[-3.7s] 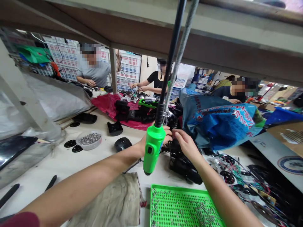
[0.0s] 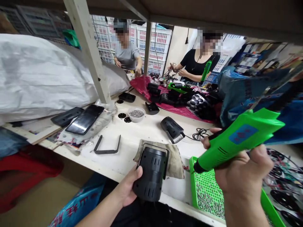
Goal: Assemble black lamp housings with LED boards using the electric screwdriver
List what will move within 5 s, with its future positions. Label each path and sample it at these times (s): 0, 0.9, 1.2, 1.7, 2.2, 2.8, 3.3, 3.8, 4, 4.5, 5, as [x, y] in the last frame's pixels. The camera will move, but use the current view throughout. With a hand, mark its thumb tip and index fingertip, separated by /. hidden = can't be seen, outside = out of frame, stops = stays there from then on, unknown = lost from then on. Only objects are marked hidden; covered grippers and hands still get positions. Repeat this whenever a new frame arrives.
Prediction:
green electric screwdriver: [237, 139] [243, 156] [234, 159] [234, 174] [220, 152] [241, 170] [236, 165] [232, 186] [228, 178] [212, 164] [210, 185]
black lamp housing body: [151, 173] [159, 168] [159, 167] [158, 167] [160, 167] [159, 165] [162, 163] [156, 155] [156, 155] [155, 156] [159, 156]
left hand: [143, 167]/[155, 168] [161, 165]/[158, 153] [162, 167]/[157, 152] [163, 167]/[159, 153] [164, 166]/[161, 154] [164, 164]/[160, 151] [166, 163]/[163, 151] [156, 152]/[156, 145] [157, 153]/[155, 144] [158, 154]/[156, 145] [164, 157]/[157, 144]
right hand: [254, 141]/[224, 129] [228, 157]/[210, 139] [229, 160]/[211, 143] [273, 190]/[230, 146] [206, 154]/[192, 138] [293, 200]/[239, 139] [221, 172]/[202, 139] outside/[237, 163] [267, 215]/[220, 155] [221, 178]/[201, 149] [216, 182]/[211, 167]

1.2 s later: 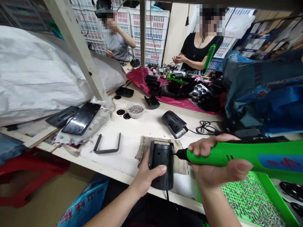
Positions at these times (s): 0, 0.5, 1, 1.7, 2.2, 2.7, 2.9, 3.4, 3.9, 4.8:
green electric screwdriver: hidden hidden hidden hidden hidden hidden hidden [205, 167] [203, 197] [190, 195]
black lamp housing body: [161, 166] [161, 165] [163, 165] [162, 164] [165, 162] [158, 153] [158, 153] [158, 154] [162, 154] [162, 156]
left hand: [165, 166]/[159, 149] [166, 166]/[162, 150] [167, 165]/[163, 151] [167, 163]/[162, 148] [169, 161]/[165, 149] [157, 150]/[157, 142] [159, 151]/[157, 141] [160, 153]/[157, 142] [167, 155]/[159, 141] [165, 156]/[160, 145]

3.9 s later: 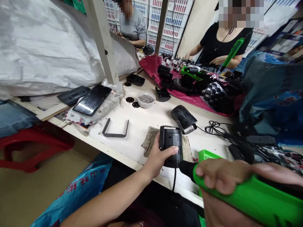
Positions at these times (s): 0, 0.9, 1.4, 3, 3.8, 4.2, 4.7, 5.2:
green electric screwdriver: [258, 197] [238, 189] hidden [242, 119] [295, 171] [290, 152] hidden [302, 158]
black lamp housing body: [171, 146] [171, 147] [167, 150] [171, 151] [168, 153] stops
left hand: [178, 148]/[168, 133] [176, 149]/[170, 137] [167, 148]/[168, 144] [153, 130]/[167, 134] [172, 149]/[163, 132] [173, 149]/[165, 132] [172, 148]/[165, 132] [173, 147]/[163, 131]
right hand: [277, 198]/[270, 178] [242, 191]/[224, 170] unknown

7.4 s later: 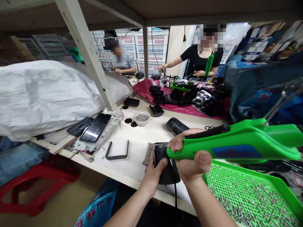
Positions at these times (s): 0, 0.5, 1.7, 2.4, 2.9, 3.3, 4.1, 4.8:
green electric screwdriver: [230, 144] hidden hidden [170, 114] stops
black lamp housing body: [166, 164] [167, 170] [164, 160] [165, 160] [157, 165] [159, 163] [147, 160] [151, 163]
black lamp housing cover: hidden hidden hidden [169, 157] [171, 159] [178, 153] [160, 139] [160, 139]
LED module with wired circuit board: hidden hidden hidden hidden hidden [160, 164] [148, 163] [151, 165]
left hand: [166, 156]/[158, 145] [167, 164]/[160, 147] [166, 155]/[159, 144] [150, 149]/[164, 146] [145, 148]/[161, 145] [142, 149]/[161, 148] [134, 147]/[151, 150] [137, 148]/[156, 150]
right hand: [203, 155]/[187, 137] outside/[232, 148] unknown

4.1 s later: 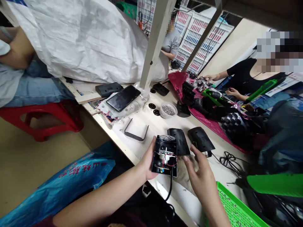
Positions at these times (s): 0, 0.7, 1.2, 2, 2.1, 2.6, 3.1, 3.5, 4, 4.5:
black lamp housing body: [165, 156] [168, 160] [171, 160] [168, 154] [166, 153] [167, 157] [170, 160] [175, 163] [173, 162] [173, 162]
LED module with wired circuit board: [166, 158] [168, 163] [171, 163] [168, 155] [166, 155] [167, 160] [170, 161] [176, 166] [206, 175] [212, 188]
left hand: [155, 136]/[174, 148] [158, 138]/[178, 151] [162, 139]/[178, 150] [160, 137]/[179, 148] [158, 137]/[179, 149] [158, 138]/[181, 151] [164, 140]/[181, 153] [173, 143]/[182, 152] [172, 145]/[179, 151] [172, 146]/[178, 151]
right hand: [185, 157]/[190, 146] [180, 173]/[178, 164] [181, 172]/[179, 165] [179, 167]/[177, 159] [177, 167]/[176, 157] [179, 169]/[179, 160] [189, 172]/[197, 160] [186, 170]/[185, 170] [209, 175]/[201, 174] [210, 182]/[205, 174]

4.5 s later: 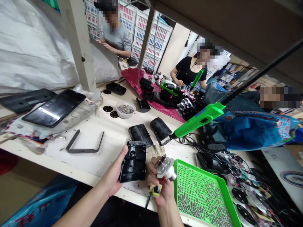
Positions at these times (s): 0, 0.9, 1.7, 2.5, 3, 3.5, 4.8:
LED module with wired circuit board: [164, 172] [149, 163] [140, 167] [138, 166] stops
right hand: [161, 167]/[160, 160] [153, 159]/[154, 161] [146, 172]/[143, 173] [144, 171]/[141, 174] [145, 173]/[146, 170] [144, 173]/[144, 175] [142, 173]/[142, 183]

